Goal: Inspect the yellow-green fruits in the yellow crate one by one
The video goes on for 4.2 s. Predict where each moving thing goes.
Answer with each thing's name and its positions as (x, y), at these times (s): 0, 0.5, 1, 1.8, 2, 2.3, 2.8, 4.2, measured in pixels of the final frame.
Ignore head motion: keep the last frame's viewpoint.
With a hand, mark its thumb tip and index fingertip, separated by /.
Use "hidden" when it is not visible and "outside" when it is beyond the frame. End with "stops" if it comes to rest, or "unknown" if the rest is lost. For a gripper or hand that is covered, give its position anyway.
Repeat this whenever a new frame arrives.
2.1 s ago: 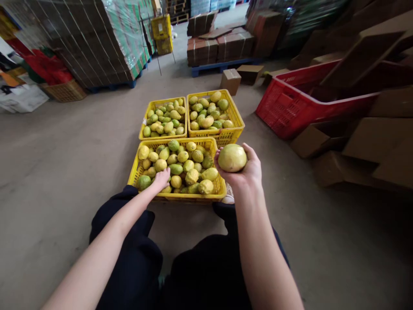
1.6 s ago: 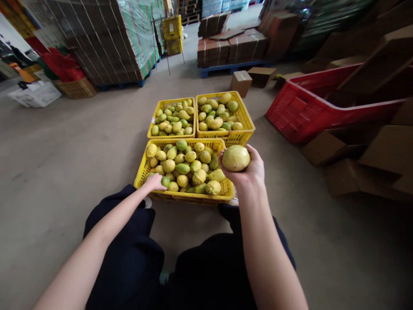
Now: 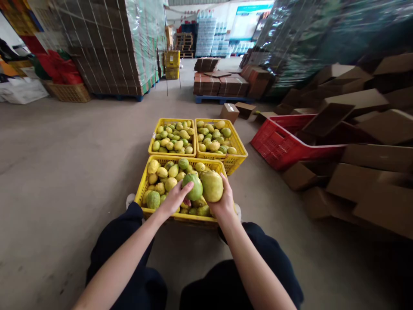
large yellow-green fruit: (212, 186) (203, 182) (201, 187) (205, 173) (205, 173) (205, 174) (206, 175) (199, 176)
round green fruit: (192, 186) (184, 182) (183, 185) (184, 172) (184, 172) (184, 172) (184, 173) (180, 172)
left hand: (194, 181)/(195, 185) (180, 170)/(191, 191) (177, 170)/(188, 191) (195, 181)/(183, 164) (195, 181)/(183, 163) (195, 182)/(183, 163) (195, 183)/(184, 164) (174, 164)/(177, 170)
right hand: (217, 173)/(213, 173) (207, 173)/(203, 172) (202, 175)/(198, 181) (195, 183)/(212, 165) (195, 182)/(211, 165) (196, 183)/(211, 166) (196, 183)/(212, 167) (206, 176)/(204, 167)

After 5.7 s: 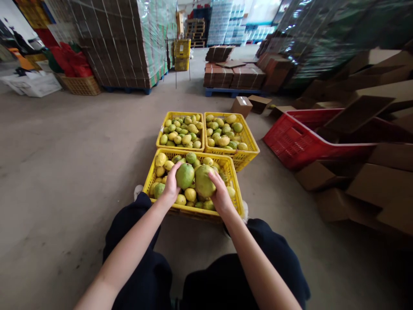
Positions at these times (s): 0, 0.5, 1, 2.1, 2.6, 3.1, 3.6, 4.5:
large yellow-green fruit: (205, 181) (211, 190) (214, 194) (208, 188) (216, 184) (211, 183) (210, 179) (211, 187)
round green fruit: (185, 176) (186, 182) (183, 185) (181, 179) (181, 176) (180, 177) (182, 173) (180, 181)
left hand: (180, 160)/(183, 163) (182, 166)/(194, 175) (184, 166)/(195, 181) (175, 171)/(187, 168) (175, 165)/(181, 164) (174, 166)/(179, 166) (176, 167)/(183, 164) (177, 162)/(178, 168)
right hand: (208, 171)/(205, 167) (222, 173)/(213, 181) (224, 176)/(205, 183) (214, 171)/(207, 174) (223, 169)/(214, 169) (218, 170)/(213, 170) (216, 170)/(206, 168) (217, 170)/(209, 172)

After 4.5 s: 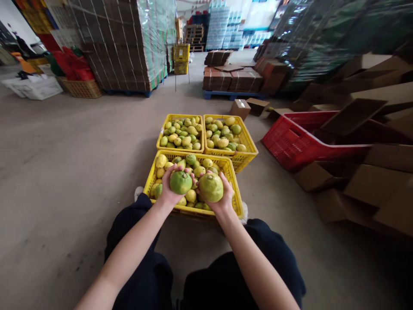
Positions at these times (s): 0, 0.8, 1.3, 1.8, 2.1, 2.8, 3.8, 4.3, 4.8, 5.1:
large yellow-green fruit: (211, 187) (209, 181) (214, 176) (209, 176) (210, 176) (226, 175) (227, 175) (217, 185) (210, 193) (210, 193)
round green fruit: (181, 182) (185, 175) (184, 176) (185, 169) (186, 169) (193, 187) hidden hidden hidden hidden
left hand: (177, 163)/(179, 169) (174, 161)/(184, 162) (179, 170)/(187, 165) (184, 165)/(188, 164) (187, 167)/(187, 162) (195, 184)/(196, 184) (184, 195)/(181, 191) unknown
right hand: (216, 171)/(209, 173) (216, 169)/(210, 169) (220, 170)/(209, 169) (214, 172)/(207, 170) (215, 170)/(209, 170) (232, 165)/(221, 164) (231, 166)/(221, 165) unknown

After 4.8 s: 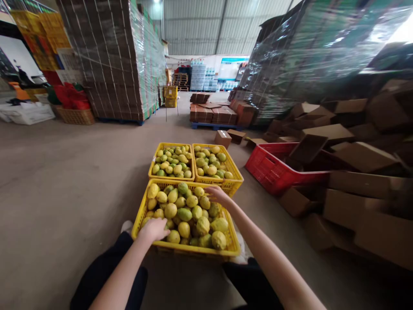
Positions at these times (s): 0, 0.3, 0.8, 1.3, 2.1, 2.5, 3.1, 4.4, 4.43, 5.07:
large yellow-green fruit: (203, 226) (203, 226) (201, 225) (192, 210) (195, 213) (195, 213) (195, 213) hidden hidden hidden
oval yellow fruit: hidden hidden hidden hidden (155, 201) (132, 197) (145, 197) (172, 209) (172, 209) (169, 191)
bumpy yellow fruit: (219, 224) (219, 224) (219, 224) (219, 224) (219, 224) (219, 224) (206, 203) (182, 199) (182, 199) (196, 192)
left hand: (169, 232)/(166, 226) (174, 238)/(170, 235) (175, 233)/(171, 230) (182, 226)/(180, 204) (148, 190)/(159, 188) (124, 192)/(132, 188) (138, 191)/(145, 186) (168, 197)/(174, 192) (168, 197)/(174, 191) (158, 182)/(169, 182)
right hand: (206, 186)/(205, 188) (213, 203)/(210, 204) (202, 237)/(202, 220) (190, 209)/(190, 208) (220, 219)/(214, 213) (227, 231)/(214, 221) (207, 210)/(211, 200) (175, 214)/(176, 193) (172, 217)/(174, 194) (188, 199)/(194, 189)

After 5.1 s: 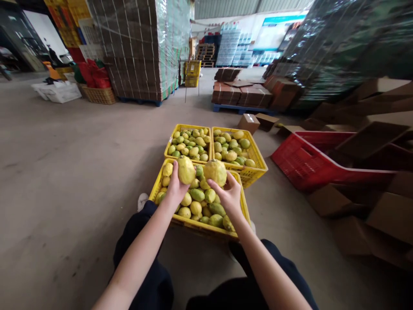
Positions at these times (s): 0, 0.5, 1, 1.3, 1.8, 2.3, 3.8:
oval yellow fruit: (186, 170) (187, 173) (188, 173) (187, 173) (187, 180) (189, 180) (191, 177)
bumpy yellow fruit: (215, 173) (208, 177) (206, 178) (205, 179) (210, 183) (214, 182) (214, 181)
left hand: (175, 160)/(187, 161) (178, 164)/(187, 159) (181, 164)/(186, 157) (178, 164)/(184, 158) (179, 171)/(187, 167) stops

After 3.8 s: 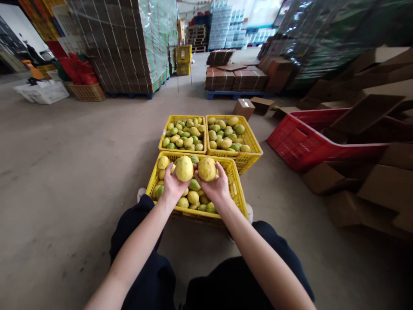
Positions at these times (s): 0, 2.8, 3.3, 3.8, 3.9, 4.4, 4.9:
oval yellow fruit: (184, 168) (210, 166) (207, 169) (199, 177) (196, 179) (176, 171) (181, 173)
bumpy yellow fruit: (207, 169) (233, 168) (230, 170) (215, 176) (209, 180) (224, 168) (210, 178)
right hand: (214, 162)/(206, 159) (247, 157)/(228, 154) (244, 159)/(227, 155) (218, 164)/(214, 164) (210, 166)/(208, 166) (227, 159)/(221, 157) (217, 162)/(209, 164)

